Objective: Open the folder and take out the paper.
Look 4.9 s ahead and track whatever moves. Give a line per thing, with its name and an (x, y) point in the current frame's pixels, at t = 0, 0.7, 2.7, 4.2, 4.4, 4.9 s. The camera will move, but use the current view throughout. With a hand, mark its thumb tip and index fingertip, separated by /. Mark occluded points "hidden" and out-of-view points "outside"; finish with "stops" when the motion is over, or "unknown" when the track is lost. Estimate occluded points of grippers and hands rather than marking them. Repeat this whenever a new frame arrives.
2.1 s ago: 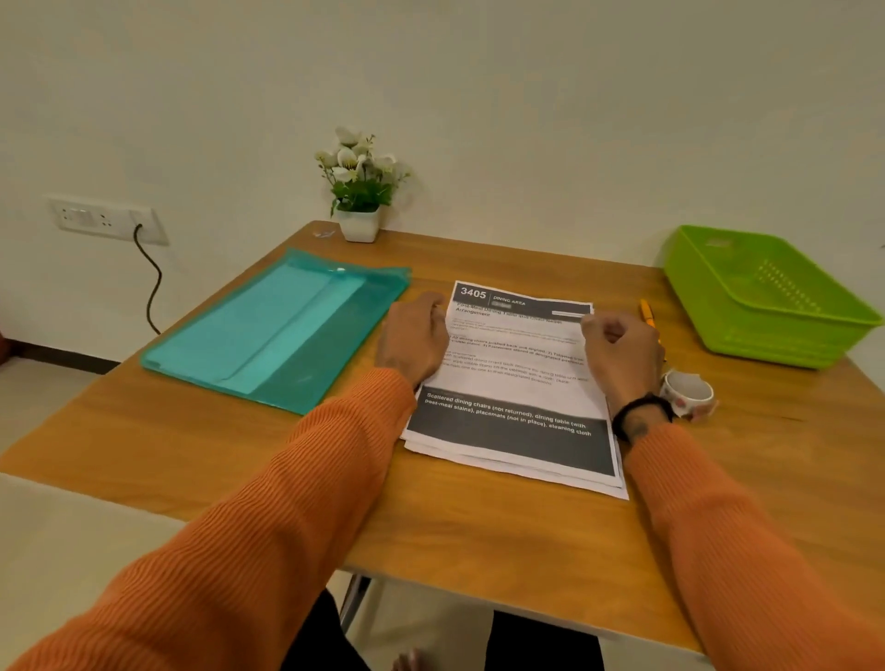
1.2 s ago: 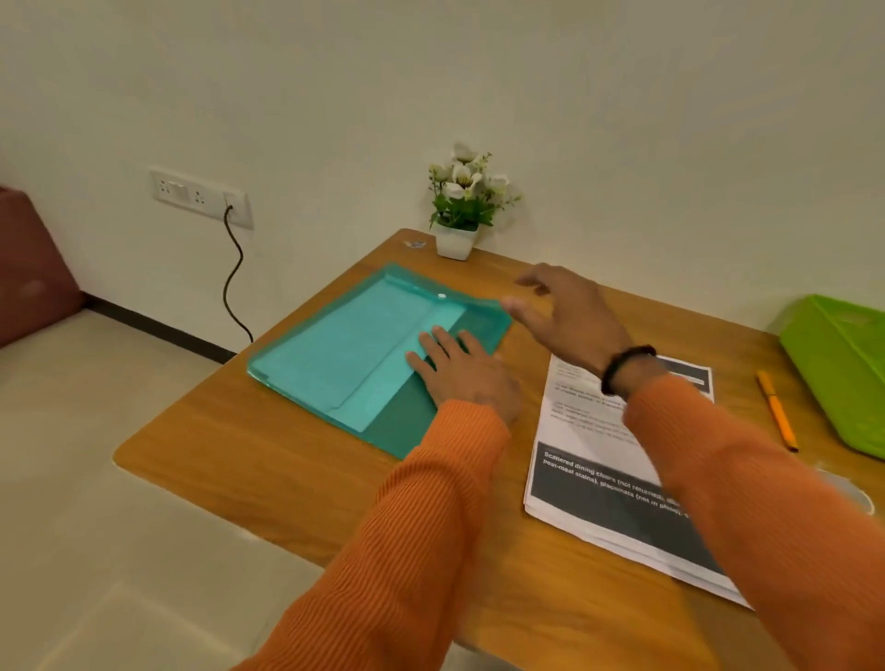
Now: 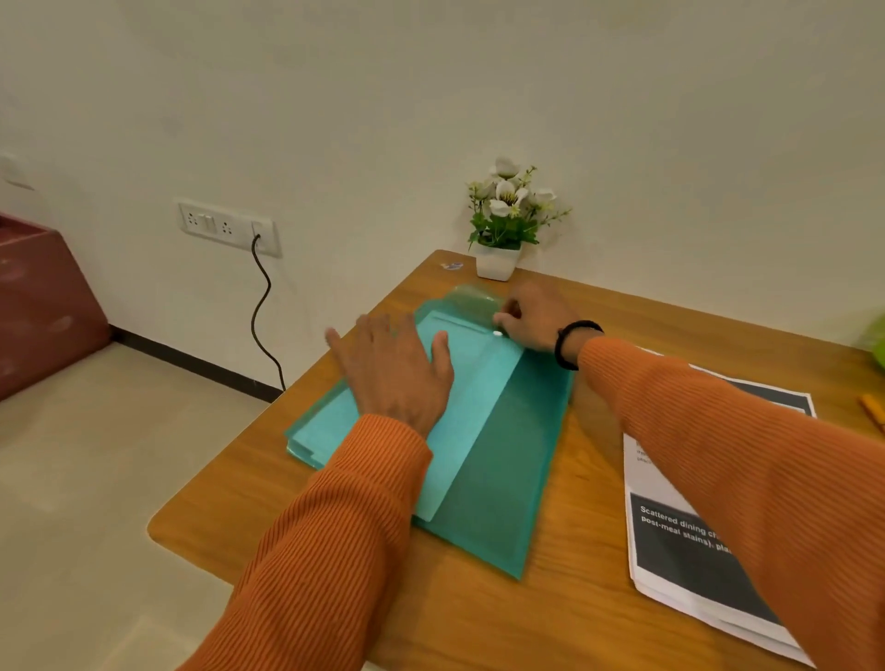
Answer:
long white envelope: hidden hidden hidden (435, 378) (438, 363) (456, 332)
left hand: (438, 334)/(406, 327) (414, 326)/(393, 334) (410, 330)/(391, 340) (407, 328)/(401, 324) (401, 324)/(387, 318) (368, 314)/(364, 336)
right hand: (500, 315)/(509, 325) (482, 307)/(482, 316) (454, 328)/(473, 322) (487, 324)/(481, 318) (469, 313)/(486, 313) (522, 274)/(530, 276)

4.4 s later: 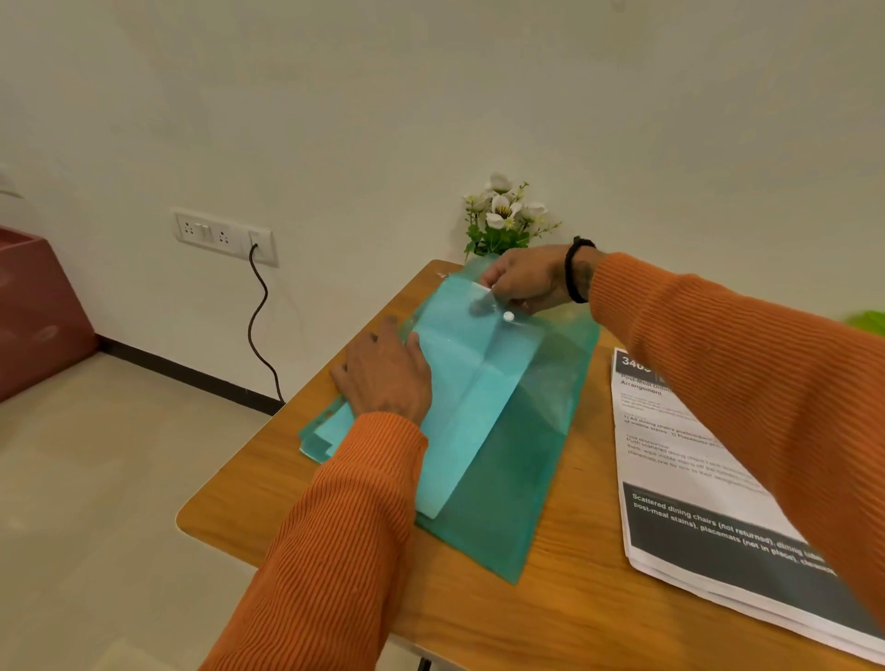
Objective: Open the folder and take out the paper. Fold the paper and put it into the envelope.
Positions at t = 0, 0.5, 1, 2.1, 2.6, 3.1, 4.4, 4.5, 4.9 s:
teal plastic folder: (463, 412) (456, 407) (458, 408) (466, 430) (467, 424) (453, 411) stops
long white envelope: (440, 367) (457, 337) (471, 326) (494, 334) (607, 239) (686, 432) (612, 519) stops
left hand: (407, 329)/(392, 324) (376, 319)/(371, 341) (380, 324)/(373, 345) (481, 373)/(464, 340) (479, 376)/(463, 355) (685, 186)/(601, 205) (651, 346)/(636, 350) (662, 359)/(646, 356) (658, 377)/(627, 346)
right hand: (470, 319)/(485, 319) (518, 283)/(525, 285) (532, 284)/(536, 266) (549, 255)/(541, 244) (676, 169)/(685, 156) (731, 351)/(747, 333) (725, 414)/(763, 382) (726, 413)/(766, 387) (738, 412)/(767, 392)

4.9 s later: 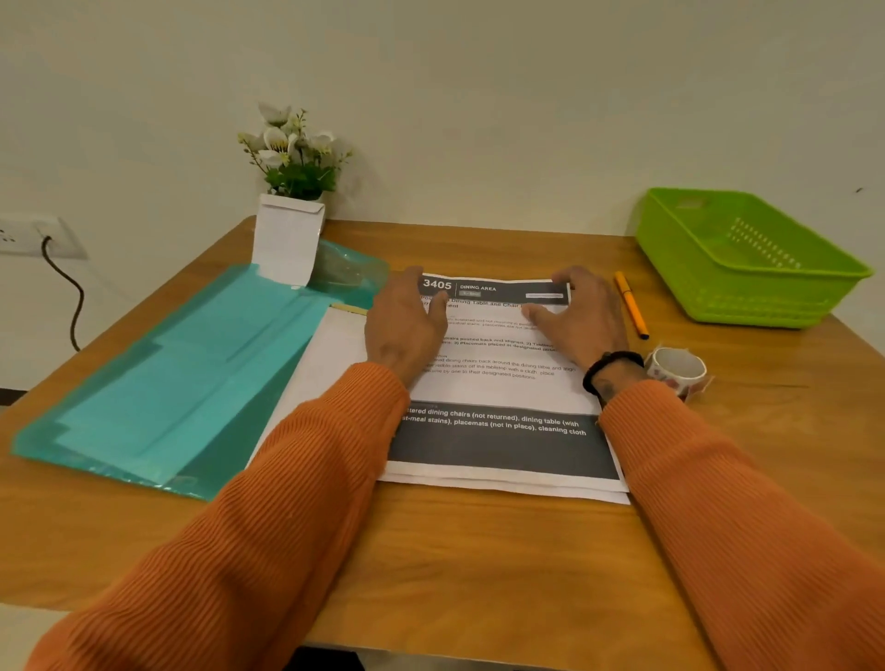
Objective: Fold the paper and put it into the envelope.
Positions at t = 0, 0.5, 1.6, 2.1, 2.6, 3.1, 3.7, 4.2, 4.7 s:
printed paper sheet numbered 3405: (498, 376) (497, 370) (533, 335) (509, 322) (501, 335) (510, 330) (509, 326) (508, 309) (500, 301)
left hand: (442, 291)/(418, 266) (427, 282)/(411, 259) (475, 249)/(463, 240) (439, 267)/(434, 258) (416, 280)/(432, 264) (444, 255)/(443, 262) (466, 292)/(450, 274) (427, 270)/(434, 260) (410, 255)/(417, 261)
right hand: (526, 308)/(552, 283) (571, 278)/(582, 252) (634, 222)/(649, 208) (581, 254)/(586, 252) (576, 288)/(579, 260) (568, 265)/(576, 255) (559, 289)/(585, 265) (576, 281)/(582, 266) (570, 277)/(574, 266)

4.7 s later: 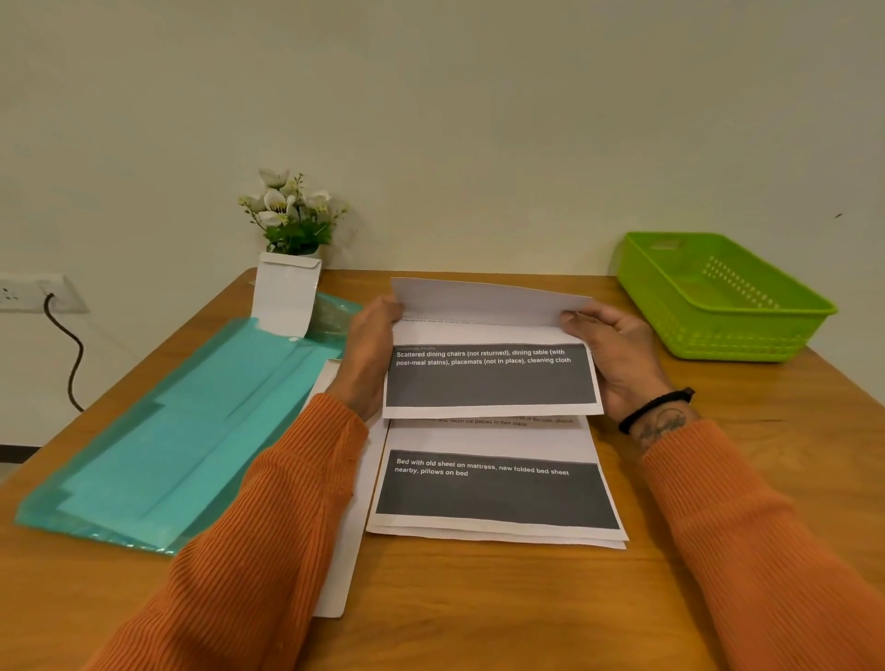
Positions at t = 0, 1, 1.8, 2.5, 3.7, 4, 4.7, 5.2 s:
printed paper sheet numbered 3405: (491, 349) (489, 355) (478, 342) (480, 327) (481, 332) (501, 307) (474, 305) (480, 321)
left hand: (404, 306)/(411, 312) (422, 286)/(453, 318) (422, 316)/(425, 316) (386, 276)/(418, 306) (456, 311)/(456, 316) (404, 280)/(404, 289) (426, 294)/(435, 309) (393, 348)/(353, 352)
right hand: (556, 321)/(560, 310) (591, 314)/(582, 313) (545, 338)/(552, 321) (564, 311)/(561, 321) (511, 324)/(510, 325) (563, 297)/(556, 296) (522, 311)/(520, 306) (509, 342)/(513, 325)

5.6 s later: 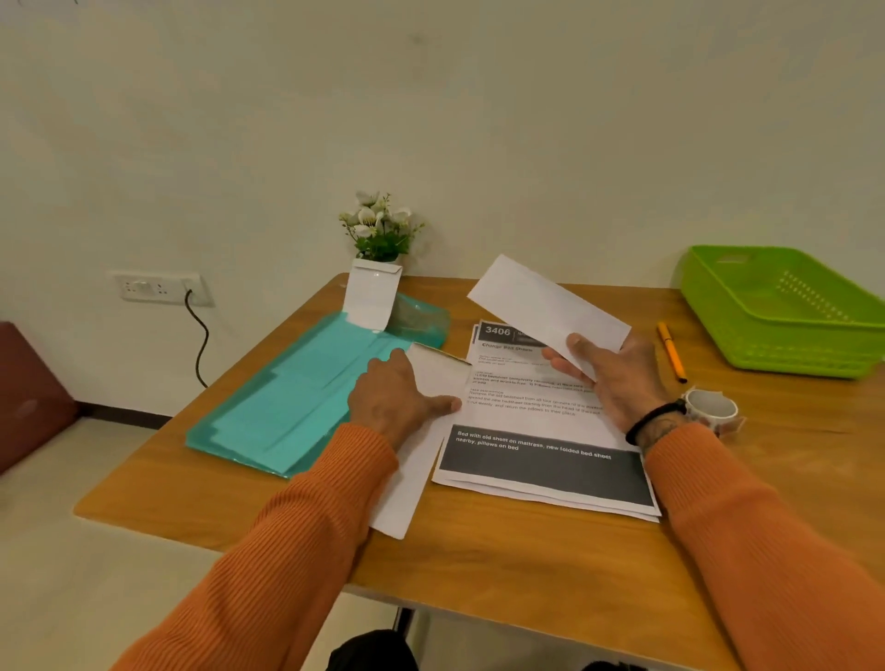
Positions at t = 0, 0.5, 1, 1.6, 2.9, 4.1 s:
long white envelope: (415, 436) (407, 307) (421, 347) (454, 338) (401, 334) (415, 334)
printed paper sheet numbered 3405: (549, 313) (599, 297) (548, 334) (551, 373) (562, 312) (581, 327)
left hand: (459, 397)/(405, 367) (458, 270)/(456, 295) (475, 315)/(483, 307) (527, 379)/(499, 284) (492, 340)/(449, 276) (496, 347)/(467, 285)
right hand: (571, 336)/(577, 323) (608, 339)/(599, 283) (523, 339)/(547, 334) (557, 320)/(550, 327) (605, 313)/(602, 288) (612, 331)/(610, 311)

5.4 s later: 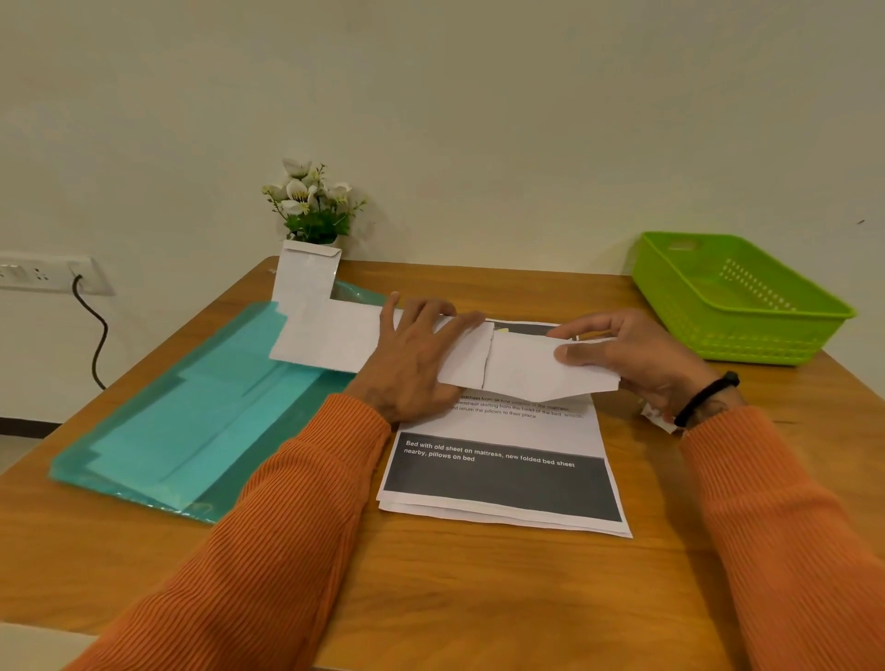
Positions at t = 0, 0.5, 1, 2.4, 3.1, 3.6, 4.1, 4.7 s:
long white envelope: (382, 343) (367, 342) (369, 346) (364, 346) (359, 320) (352, 338) (378, 326) (386, 325)
printed paper sheet numbered 3405: (532, 365) (502, 334) (493, 331) (490, 337) (485, 323) (480, 344) (505, 321) (506, 322)
printed paper sheet numbered 3406: (501, 418) (501, 418) (501, 418) (479, 405) (471, 406) stops
left hand: (464, 380)/(475, 311) (442, 359)/(460, 293) (469, 343)/(470, 293) (481, 359)/(465, 311) (468, 331)/(423, 356) (446, 384)/(423, 288) (423, 359)/(422, 284) (434, 356)/(429, 277)
right hand: (557, 356)/(554, 338) (572, 336)/(592, 323) (536, 338)/(556, 326) (540, 334)/(559, 325) (528, 320)/(541, 315) (519, 355)/(521, 338) (538, 329)/(545, 311) (518, 326)/(525, 318)

